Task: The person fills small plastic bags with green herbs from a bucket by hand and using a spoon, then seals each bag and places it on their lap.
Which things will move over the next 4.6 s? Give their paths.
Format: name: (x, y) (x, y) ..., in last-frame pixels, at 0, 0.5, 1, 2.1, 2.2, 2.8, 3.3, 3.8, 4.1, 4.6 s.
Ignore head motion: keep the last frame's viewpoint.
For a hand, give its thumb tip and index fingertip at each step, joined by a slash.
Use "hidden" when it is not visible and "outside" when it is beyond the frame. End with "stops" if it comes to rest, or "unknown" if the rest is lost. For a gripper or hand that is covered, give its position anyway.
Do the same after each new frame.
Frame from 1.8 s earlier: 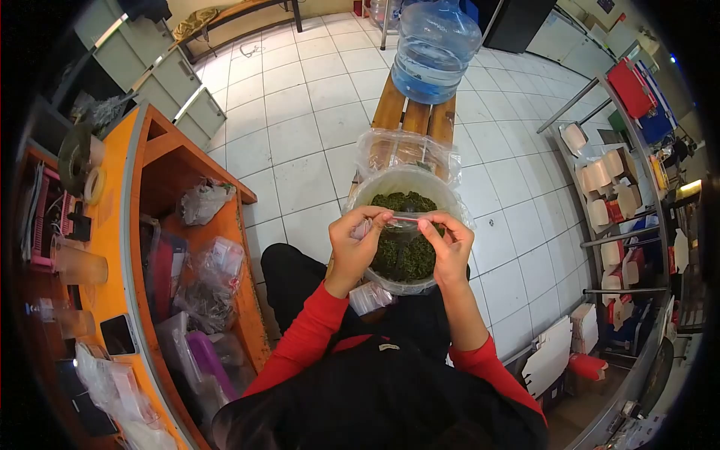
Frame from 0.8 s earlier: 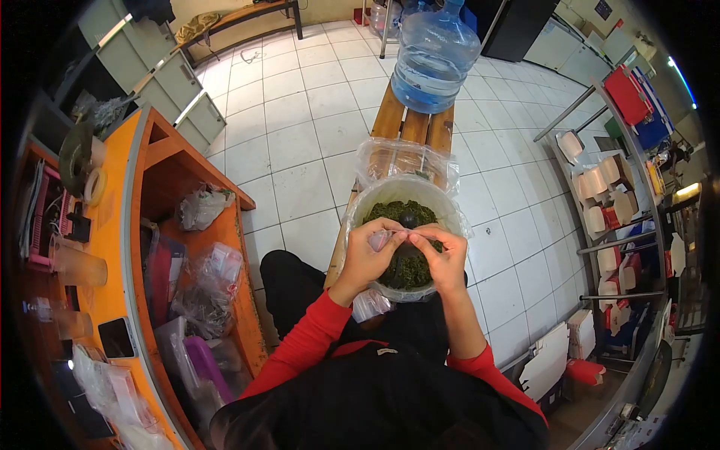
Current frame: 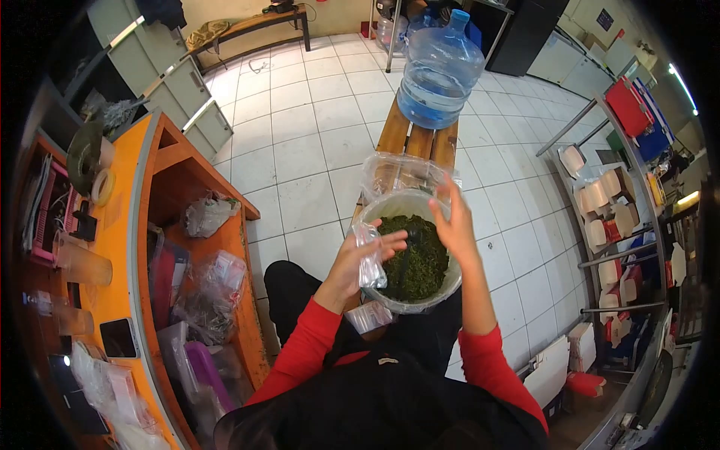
small clear zip bag: (414, 214) (416, 186) stops
small clear zip bag: hidden (403, 257) (414, 239) (406, 240) (410, 250) (331, 218) (362, 225) (404, 240) stops
long black spoon: (414, 236) hidden hidden hidden hidden (407, 249) (426, 228) (476, 209) (450, 260) (430, 229)
thin bunch of empty zip bags: (369, 255) (371, 246) (369, 239) (379, 243) (391, 255) (318, 232) (344, 236) (390, 244) stops
left hand: (381, 234)/(381, 218) (399, 240)/(396, 238) (392, 235)/(383, 228) (400, 244)/(392, 236) (412, 250)/(408, 233) (350, 221)/(334, 202) (373, 230)/(361, 206) (404, 248)/(398, 234) (415, 249)/(404, 233) (404, 247)/(394, 220)
right hand: (436, 198)/(442, 182) (408, 250)/(414, 247) (427, 250)/(427, 246) (420, 249)/(425, 259) (425, 245)/(431, 258) (416, 256)/(405, 252) (417, 242)/(415, 245) (467, 209)/(461, 210) (442, 244)/(441, 237) (421, 243)/(420, 238)

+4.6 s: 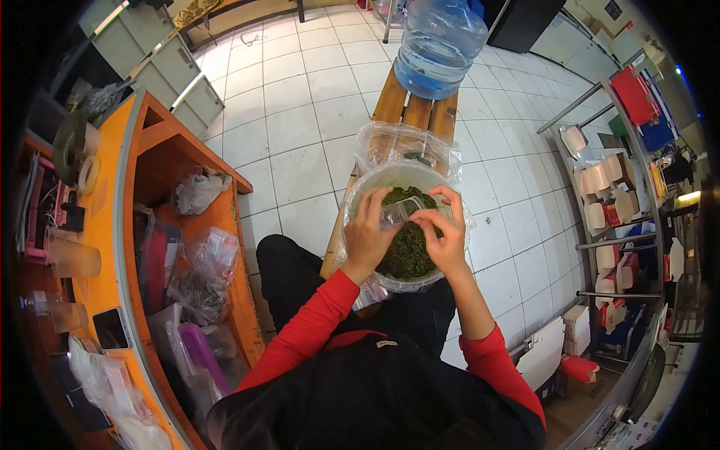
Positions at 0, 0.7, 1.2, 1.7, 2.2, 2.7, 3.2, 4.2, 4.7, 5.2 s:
small clear zip bag: (404, 211) (413, 223) (403, 233) (419, 157) hidden hidden hidden hidden hidden hidden
small clear zip bag: hidden hidden hidden hidden (405, 217) (398, 226) (394, 217) (361, 207) (327, 193) (387, 212)
long black spoon: (429, 204) (419, 209) (412, 213) (412, 213) (412, 213) (412, 213) (412, 213) (412, 213) (413, 194) (443, 197)
thin bunch of empty zip bags: (386, 219) (366, 220) (361, 230) (376, 242) (365, 216) hidden hidden (339, 209) (317, 209) (376, 220)
left hand: (400, 222)/(390, 193) (401, 214)/(401, 207) (401, 221)/(399, 215) (381, 221)/(386, 209) (390, 209)/(387, 211) (390, 215)/(379, 206) (400, 239)/(395, 239) (376, 199)/(359, 175) (345, 192)/(325, 173) (391, 222)/(384, 204)
right hand: (419, 218)/(417, 213) (429, 212)/(432, 207) (417, 225)/(417, 222) (440, 187)/(466, 154) (417, 228)/(423, 209) (412, 239)/(417, 235) (404, 244)/(415, 251) (415, 211)/(406, 196) (409, 203)/(405, 200) (431, 201)/(424, 209)

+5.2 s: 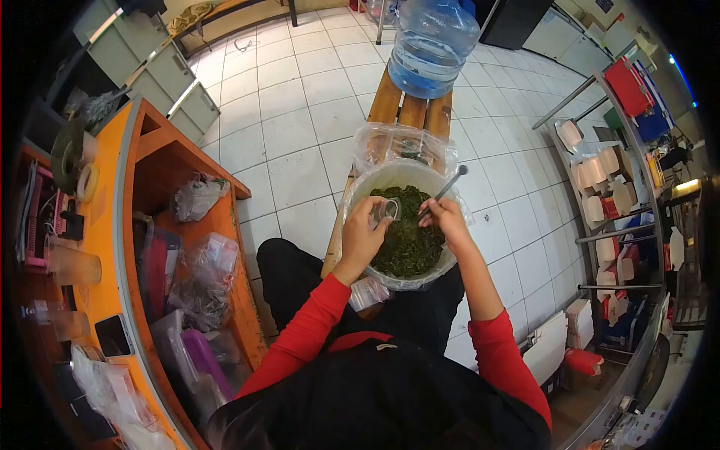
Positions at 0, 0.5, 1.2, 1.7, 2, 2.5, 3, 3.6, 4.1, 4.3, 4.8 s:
small clear zip bag: (386, 210) (401, 212) (407, 220) (405, 232) (426, 171) hidden hidden hidden hidden hidden hidden
small clear zip bag: hidden hidden hidden hidden hidden (381, 217) (413, 207) (404, 215) (395, 204) (348, 197) (372, 201)
long black spoon: (441, 193) (445, 237) (420, 217) (405, 205) (405, 205) (405, 205) (405, 205) (401, 212) (400, 216) (399, 218) (415, 202)
thin bunch of empty zip bags: (375, 219) (387, 218) (369, 227) (373, 227) (369, 227) (362, 207) hidden hidden hidden hidden hidden
left hand: (390, 221)/(382, 203) (407, 223)/(394, 204) (397, 216)/(398, 206) (401, 218)/(402, 213) (373, 203)/(380, 187) (386, 210)/(370, 177) (398, 225)/(392, 216) (391, 226)/(382, 227) (399, 218)/(394, 188) (356, 192)/(344, 175) (371, 211)/(367, 187)
right hand: (429, 199)/(422, 207) (433, 221)/(430, 211) (419, 215)/(422, 205) (410, 219)/(410, 217) (445, 167)/(443, 156) (393, 218)/(394, 209) (407, 224)/(411, 224) (416, 217)/(424, 222) (412, 196)/(411, 201) (409, 223)/(397, 214) (410, 220)/(412, 220)

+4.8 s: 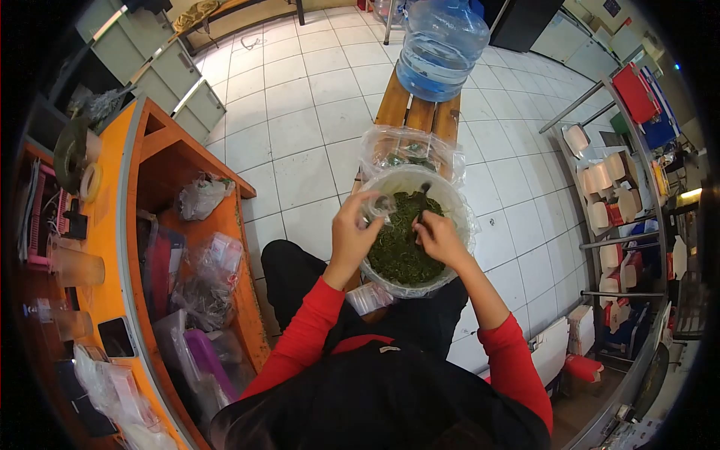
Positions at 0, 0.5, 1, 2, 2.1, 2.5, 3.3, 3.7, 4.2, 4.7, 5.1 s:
small clear zip bag: (379, 208) (412, 224) (406, 222) (419, 232) (417, 232) (407, 244) hidden hidden hidden hidden hidden
small clear zip bag: hidden hidden hidden hidden hidden hidden (391, 232) (394, 239) (412, 214) (402, 226) (413, 220)
long black spoon: (422, 209) (469, 216) (429, 212) (424, 208) stops
left hand: (378, 218)/(374, 195) (412, 237)/(405, 216) (411, 230)/(399, 200) (408, 227)/(409, 220) (407, 226)/(408, 221) (398, 223)/(405, 215) (403, 222)/(377, 176) (402, 221)/(392, 210) (412, 230)/(406, 223) (407, 242)/(402, 245) (402, 228)/(391, 231)
right hand: (417, 228)/(419, 227) (448, 209)/(447, 207) (424, 233)/(419, 223) (428, 219)/(429, 221) (424, 220)/(427, 222) (419, 225)/(413, 223) (407, 230)/(405, 223) (403, 235)/(406, 220) (409, 239)/(410, 235) (420, 242)/(434, 251) (423, 230)/(432, 239)

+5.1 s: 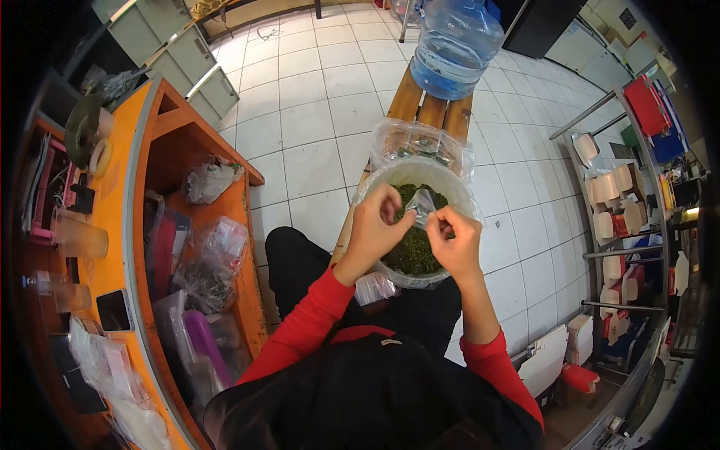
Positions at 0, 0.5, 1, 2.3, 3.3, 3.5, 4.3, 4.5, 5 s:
small clear zip bag: (420, 207) (395, 203) (335, 185) (415, 206) (418, 219) (413, 208) hidden hidden hidden
long black spoon: (430, 197) (429, 198) (428, 199) hidden hidden hidden (416, 226) stops
left hand: (409, 216)/(397, 217) (405, 220)/(398, 191) (355, 187)/(343, 176) (428, 222)/(413, 198) (410, 205)/(411, 205) (392, 188)/(393, 188) (367, 300)/(376, 272) (368, 296)/(375, 270) (375, 296)/(372, 268)
right hand: (430, 218)/(438, 228) (428, 217)/(425, 214) (427, 204)/(426, 197) (441, 229)/(438, 209) (425, 207)/(423, 204) (438, 185)/(427, 181) (410, 293)/(405, 287) (394, 287)/(394, 278) (381, 282)/(388, 276)

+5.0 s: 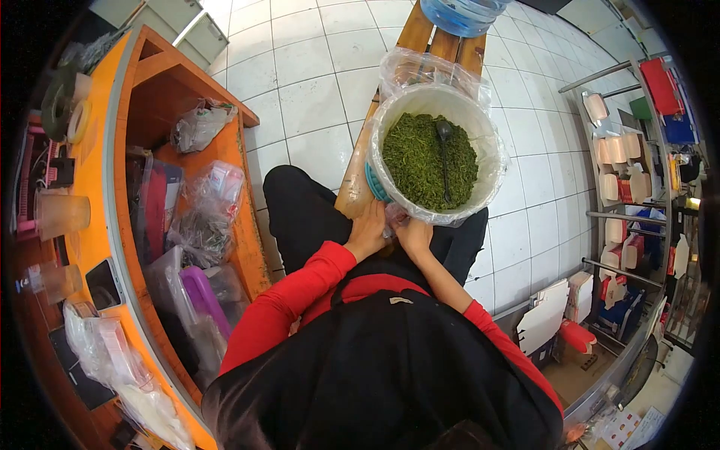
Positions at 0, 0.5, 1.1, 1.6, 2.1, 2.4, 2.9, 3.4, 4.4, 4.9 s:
small clear zip bag: hidden hidden hidden hidden hidden hidden (478, 160) (431, 170) (427, 155) (428, 180)
stack of empty zip bags: (393, 220) (386, 216) (396, 225) (395, 227) (415, 224) stops
bunch of empty zip bags: hidden hidden hidden (422, 232) (414, 207) (406, 189) (354, 166) (395, 190) (417, 192) (393, 176)
left hand: (388, 234)/(384, 204) (384, 226)/(380, 201) (384, 235)/(393, 206) (377, 234)/(389, 204) (431, 241)/(436, 173) (424, 189)/(429, 175) (361, 138)/(379, 145) (421, 189)/(419, 185) (435, 184)/(427, 186) (422, 186)/(416, 172)
right hand: (394, 219)/(402, 213) (390, 222)/(394, 210) (405, 229)/(409, 216) (429, 228)/(431, 223) (440, 206)/(438, 198) (438, 194)/(442, 185) (468, 182)/(476, 183) (423, 205)/(431, 199) (440, 194)/(447, 198) (449, 190)/(457, 201)

